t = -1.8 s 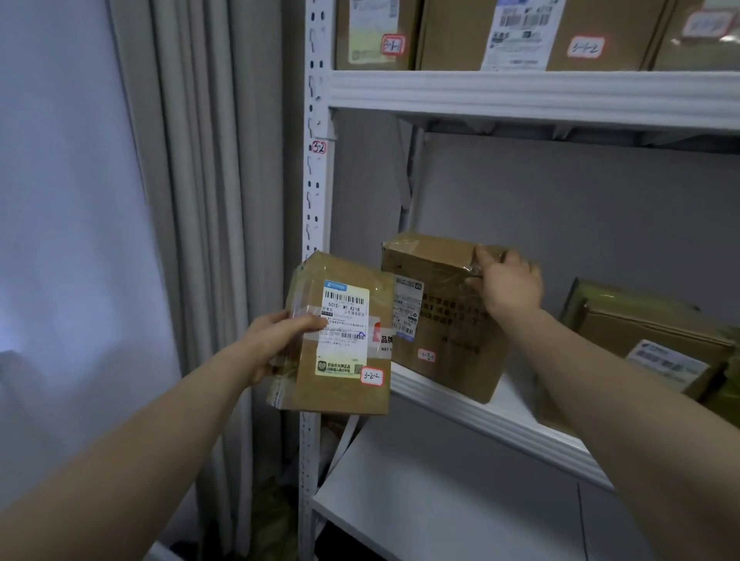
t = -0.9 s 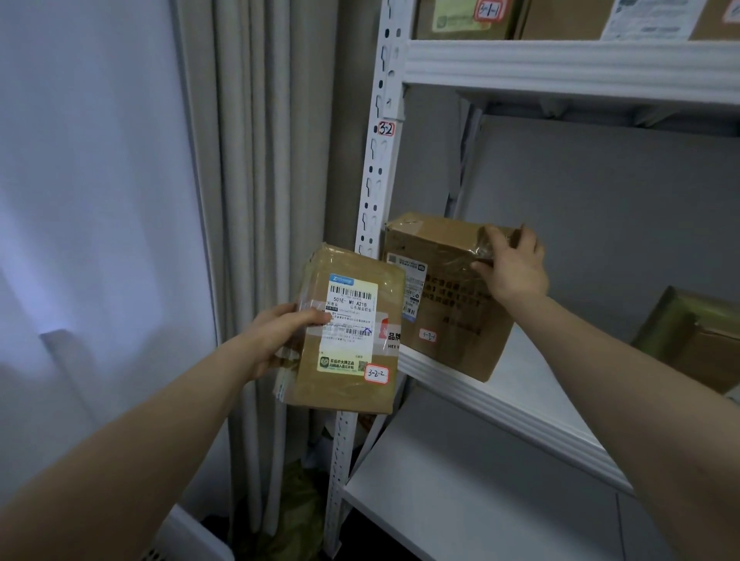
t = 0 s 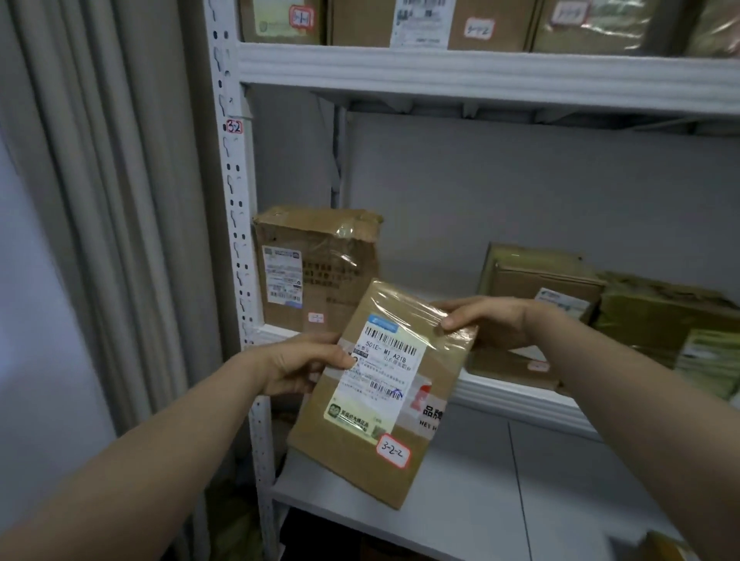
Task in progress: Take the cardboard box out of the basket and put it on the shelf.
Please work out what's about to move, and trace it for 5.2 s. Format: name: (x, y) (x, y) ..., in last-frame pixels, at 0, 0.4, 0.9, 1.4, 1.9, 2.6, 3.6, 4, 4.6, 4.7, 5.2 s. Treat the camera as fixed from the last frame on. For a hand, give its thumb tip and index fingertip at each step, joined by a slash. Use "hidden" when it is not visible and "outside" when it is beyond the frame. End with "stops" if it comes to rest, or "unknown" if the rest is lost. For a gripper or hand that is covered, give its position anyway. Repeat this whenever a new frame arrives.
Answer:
small cardboard box with blue-and-white label and printed tape: (382, 391) (437, 326) (437, 307) (429, 304) (426, 302) (425, 299) hidden hidden hidden hidden hidden
left hand: (357, 373)/(366, 357) (391, 330)/(396, 291) (349, 263)/(358, 213) (353, 262)/(359, 206) (357, 265)/(366, 208) (357, 261)/(364, 205) outside outside unknown
right hand: (440, 338)/(413, 324) (462, 291)/(447, 235) (448, 290)/(441, 232) (440, 283)/(438, 239) (439, 290)/(424, 241) (437, 287)/(423, 240) outside outside outside outside outside

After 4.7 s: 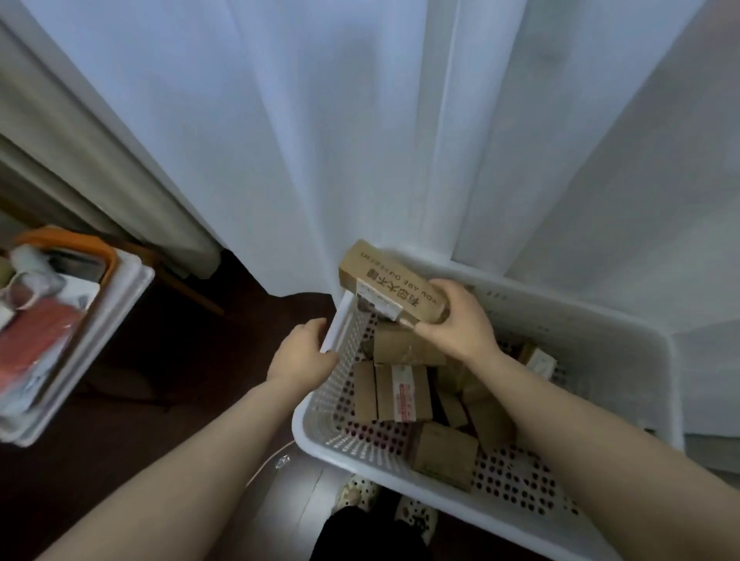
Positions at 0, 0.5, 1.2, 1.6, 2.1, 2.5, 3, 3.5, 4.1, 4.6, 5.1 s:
small flat cardboard box with 010 label: (392, 286) (518, 245) hidden hidden hidden hidden hidden hidden hidden hidden hidden
left hand: (333, 352)/(323, 317) (492, 311)/(499, 276) outside unknown
right hand: (413, 321)/(424, 280) (550, 331)/(532, 309) unknown

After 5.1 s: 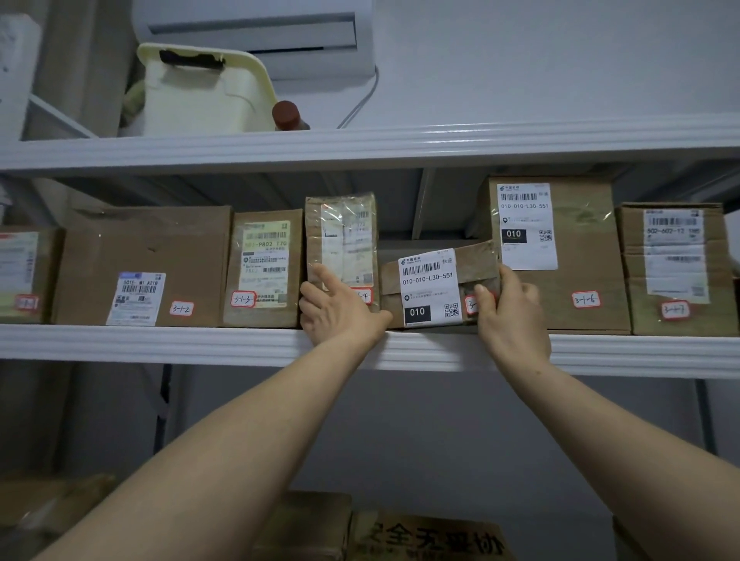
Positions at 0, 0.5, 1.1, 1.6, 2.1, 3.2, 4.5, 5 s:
narrow tape-wrapped box with pale label: (342, 254) (340, 253) (335, 255) (337, 255) (337, 278) stops
left hand: (386, 312)/(311, 262) (382, 313)/(309, 262) (378, 310)/(302, 264) (378, 313)/(311, 265) (364, 325)/(300, 272) unknown
right hand: (482, 286)/(495, 266) (484, 293)/(497, 274) (485, 296)/(491, 276) (495, 307)/(495, 298) (414, 344)/(401, 314) unknown

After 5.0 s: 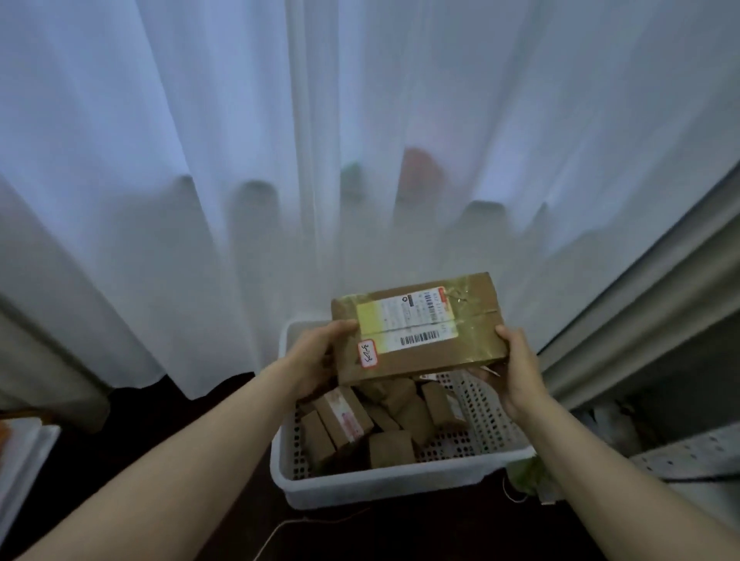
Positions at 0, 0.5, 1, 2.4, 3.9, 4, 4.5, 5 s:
long cardboard box with yellow-and-white label: (419, 329) (553, 372) (634, 335) outside hidden hidden hidden hidden
left hand: (360, 329)/(361, 336) (454, 328)/(445, 332) (519, 345)/(503, 320) outside unknown
right hand: (494, 328)/(481, 333) (654, 348)/(606, 352) (703, 353)/(649, 359) outside unknown

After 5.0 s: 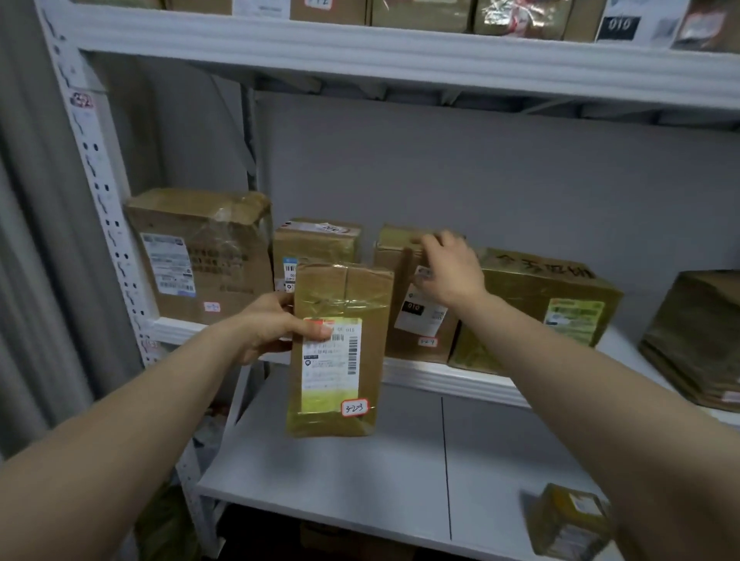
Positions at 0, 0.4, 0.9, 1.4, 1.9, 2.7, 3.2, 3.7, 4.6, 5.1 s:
long cardboard box with yellow-and-white label: (339, 349) (354, 339) (370, 337) (379, 325) (390, 319) (398, 297) (399, 276) (392, 293) stops
upright cardboard box with tilted 010 label: (419, 295) (423, 292) (445, 298) (458, 299) (476, 301) (481, 304) stops
wide yellow-taped box with black characters: (538, 315) (538, 315) (538, 315) (572, 323) (599, 324) (595, 315) stops
left hand: (330, 339)/(322, 309) (344, 329)/(331, 304) (359, 327)/(342, 299) (369, 317)/(352, 292) (379, 308)/(362, 283) (388, 289)/(370, 258) (316, 258)/(320, 210) (335, 268)/(340, 225) (385, 257)/(393, 220) (382, 267)/(388, 214)
right hand: (412, 274)/(415, 236) (419, 284)/(419, 241) (436, 289)/(441, 244) (454, 290)/(456, 252) (474, 290)/(473, 246) (413, 275)/(410, 207) (407, 260)/(408, 201) (398, 274)/(406, 225) (400, 271)/(409, 233) (394, 278)/(408, 228)

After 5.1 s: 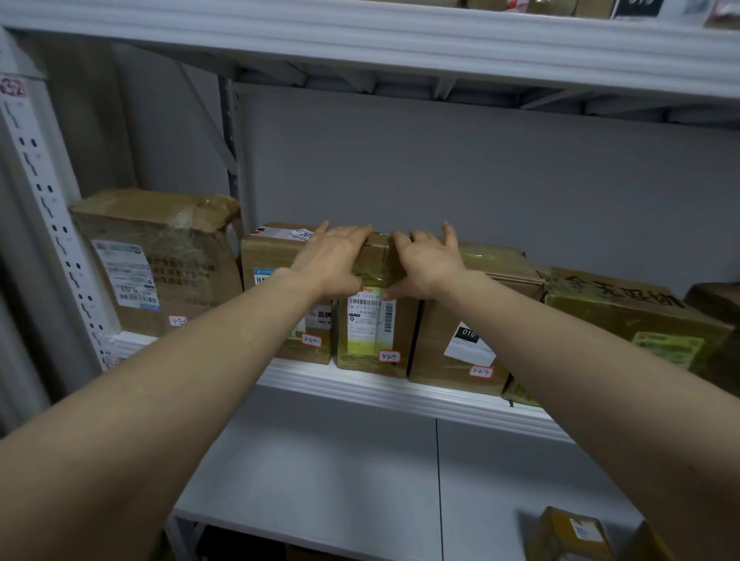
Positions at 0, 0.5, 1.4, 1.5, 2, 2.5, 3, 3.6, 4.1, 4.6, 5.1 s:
left hand: (363, 280)/(371, 220) (226, 341)/(219, 293) unknown
right hand: (377, 294)/(394, 236) (248, 343)/(235, 282) outside outside outside outside outside outside outside outside outside

